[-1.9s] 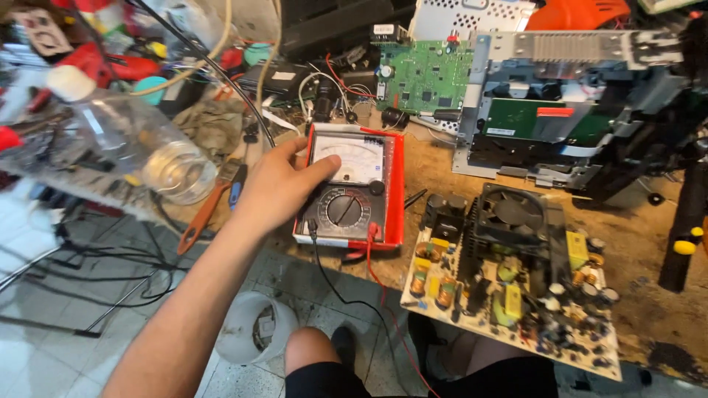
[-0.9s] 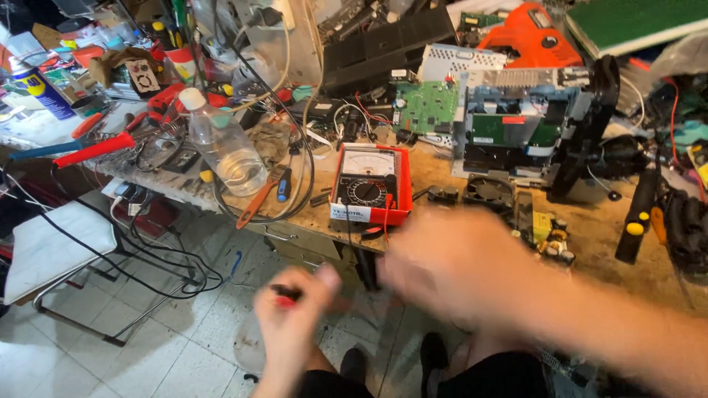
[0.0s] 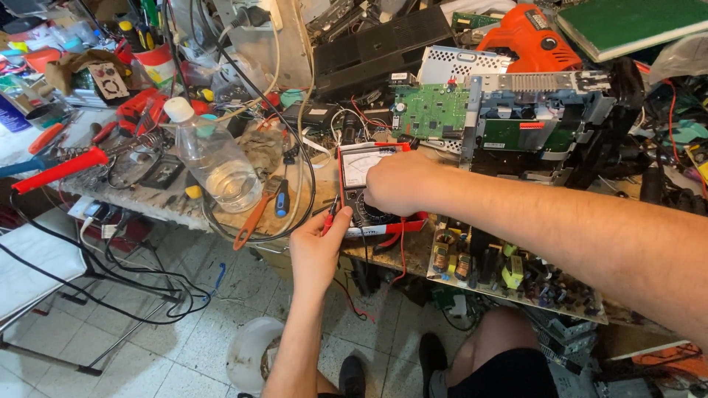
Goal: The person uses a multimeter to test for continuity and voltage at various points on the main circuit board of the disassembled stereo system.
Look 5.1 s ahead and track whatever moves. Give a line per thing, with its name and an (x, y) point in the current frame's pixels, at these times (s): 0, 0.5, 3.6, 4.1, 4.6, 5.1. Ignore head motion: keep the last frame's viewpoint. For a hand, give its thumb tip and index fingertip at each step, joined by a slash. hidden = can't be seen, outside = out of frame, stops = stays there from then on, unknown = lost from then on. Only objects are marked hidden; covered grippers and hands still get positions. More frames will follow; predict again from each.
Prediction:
power supply circuit board with fan: (514, 265) (514, 265) (514, 265) (544, 262) (576, 253) (570, 236)
red test probe: (329, 220) (328, 216) (387, 353) (426, 281) (450, 275) (429, 252)
black test probe: hidden hidden outside (614, 372) (654, 370) (681, 294)
left hand: (347, 208)/(341, 236) (345, 206)/(326, 242) (407, 378)/(413, 348) (436, 289)/(443, 283) (464, 287)/(466, 279) (459, 229)/(457, 225)
right hand: (366, 193)/(396, 204) (365, 202)/(388, 198) outside/(595, 389) (600, 330)/(616, 329) (633, 311)/(659, 307) (650, 238)/(672, 234)

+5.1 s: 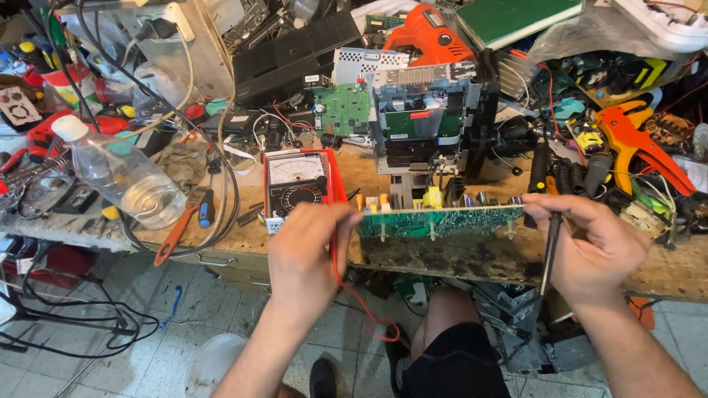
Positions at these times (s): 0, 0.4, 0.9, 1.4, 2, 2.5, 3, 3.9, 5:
power supply circuit board with fan: (440, 210) (422, 201) (381, 220) (381, 220) (381, 220) (381, 220) (381, 220) (381, 220) (453, 279)
red test probe: (334, 241) (326, 197) (324, 217) (338, 248) (340, 248) (344, 249) (352, 255) (306, 236) (357, 328)
black test probe: (551, 249) (587, 250) (508, 240) (462, 180) (451, 177) (455, 179) (468, 187) (538, 158) (506, 385)
left hand: (358, 217)/(357, 213) (349, 180)/(347, 177) (331, 229)/(322, 200) (355, 247)/(337, 238) (357, 242)/(337, 255) (359, 242)/(341, 254) (370, 245)/(353, 260) (322, 235)/(325, 220) (371, 344)/(376, 325)
right hand: (525, 205)/(540, 199) (538, 202)/(531, 197) (472, 242)/(457, 211) (418, 210)/(407, 191) (427, 194)/(417, 191) (429, 195)/(419, 190) (449, 203)/(433, 197) (509, 164)/(505, 153) (513, 386)/(533, 352)

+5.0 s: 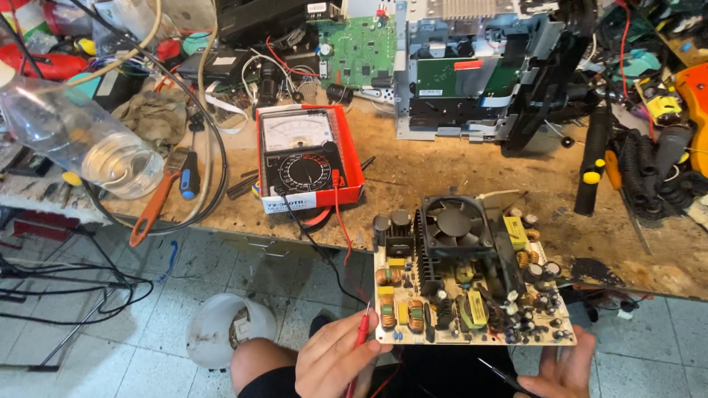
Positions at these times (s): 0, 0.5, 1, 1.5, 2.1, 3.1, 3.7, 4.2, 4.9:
power supply circuit board with fan: (469, 276) (466, 274) (489, 227) (472, 186) (512, 153) stops
red test probe: (360, 343) (362, 339) (338, 286) (325, 203) (374, 235) (331, 231) (355, 221) (389, 233) (372, 248)
black test probe: (512, 381) (525, 380) (608, 329) (561, 235) (477, 230) (487, 183) (486, 205) (503, 223) (658, 247)
left hand: (375, 363)/(381, 339) (389, 348)/(381, 341) (380, 276)/(371, 266) (358, 171)/(356, 163) (391, 227)/(373, 228) (351, 217)/(337, 225) (372, 212)/(355, 220) (408, 222)/(387, 237) (366, 235)/(363, 233)
right hand: (519, 382)/(546, 351) (523, 376)/(542, 342) (579, 320)/(574, 307) (526, 228)/(522, 216) (460, 225)/(467, 214) (474, 198)/(477, 166) (469, 203)/(487, 185) (481, 221)/(491, 199) (637, 240)/(634, 215)

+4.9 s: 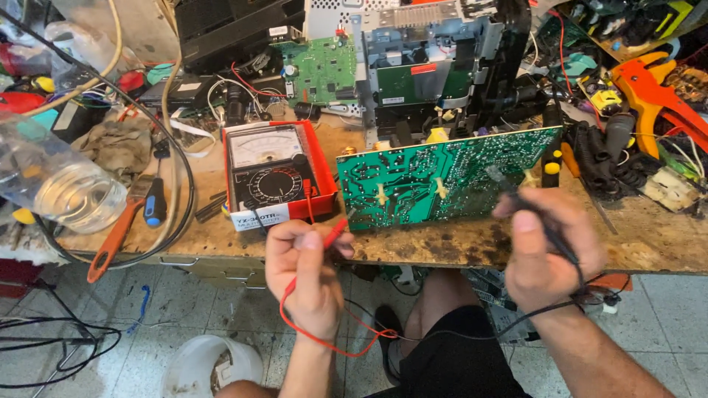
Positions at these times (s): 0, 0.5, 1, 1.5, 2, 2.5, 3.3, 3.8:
power supply circuit board with fan: (445, 179) (429, 186) (430, 177) (446, 170) (446, 171) (436, 173) (434, 173) (440, 173)
red test probe: (319, 250) (289, 251) (290, 257) (303, 256) (307, 259) (311, 257) stops
black test probe: (540, 221) (574, 175) (570, 173) (575, 156) (578, 157) (585, 171) stops
left hand: (312, 239)/(310, 238) (299, 234)/(304, 213) (308, 235)/(307, 222) (322, 236)/(323, 230) (322, 238)/(329, 234) (326, 235)/(333, 232) (328, 234)/(335, 233) (328, 238)/(338, 236)
right hand: (524, 217)/(522, 198) (565, 184)/(575, 146) (558, 172)/(565, 139) (572, 176)/(575, 138) (577, 175)/(578, 138) stops

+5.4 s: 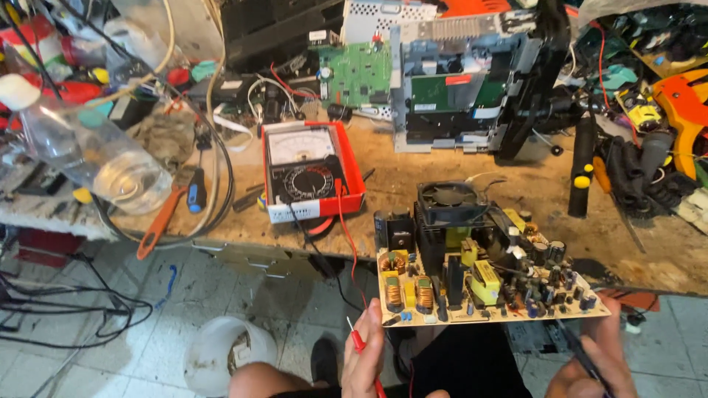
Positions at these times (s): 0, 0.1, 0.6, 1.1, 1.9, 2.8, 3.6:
power supply circuit board with fan: (485, 265) (479, 261) (468, 265) (463, 262) (478, 263) (486, 257) (490, 224)
red test probe: (366, 359) (372, 357) (385, 363) (382, 361) (384, 362) (364, 342) (333, 265)
black test probe: (584, 356) (569, 358) (549, 364) (541, 365) hidden hidden hidden
left hand: (386, 349)/(375, 308) (434, 384)/(384, 318) (447, 380)/(390, 334) (441, 376)/(387, 332) (434, 392)/(395, 333) (396, 393)/(385, 322) (365, 274)/(362, 203)
right hand: (594, 348)/(595, 308) (586, 367)/(591, 323) (546, 356)/(548, 314) (534, 363)/(528, 330) (531, 357)/(551, 321) (575, 354)/(596, 314) (572, 287)/(560, 251)

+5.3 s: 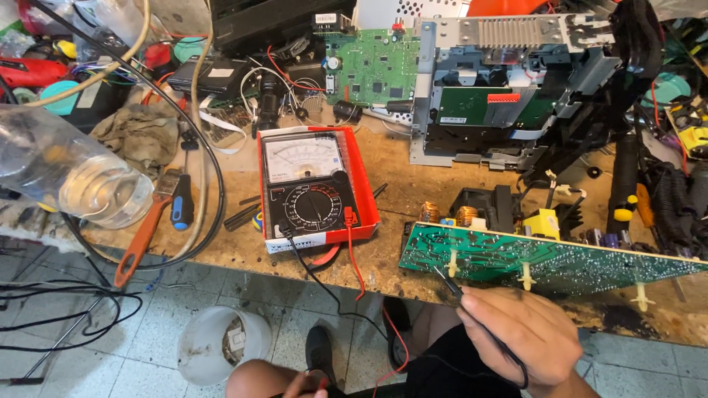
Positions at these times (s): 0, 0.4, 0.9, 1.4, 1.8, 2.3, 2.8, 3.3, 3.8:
red test probe: (308, 392) (334, 326) (375, 298) (372, 300) (372, 300) (366, 295) (367, 287) stops
black test probe: (476, 311) (490, 308) (488, 313) (489, 319) (489, 317) (495, 323) (496, 313) stops
left hand: (319, 381)/(322, 365) (340, 329)/(341, 309) (407, 275)/(400, 276) (404, 278)/(398, 279) (403, 279)/(397, 279) (398, 275)/(394, 277) (402, 270)/(395, 276) (400, 268)/(391, 273) (403, 270)/(397, 273)
right hand: (461, 307)/(466, 299) (473, 306)/(478, 283) (470, 306)/(467, 283) (470, 306)/(468, 285) (470, 305)/(467, 282) (482, 314)/(475, 292) (477, 305)/(475, 281) (481, 299)/(481, 277) (480, 299)/(480, 280)

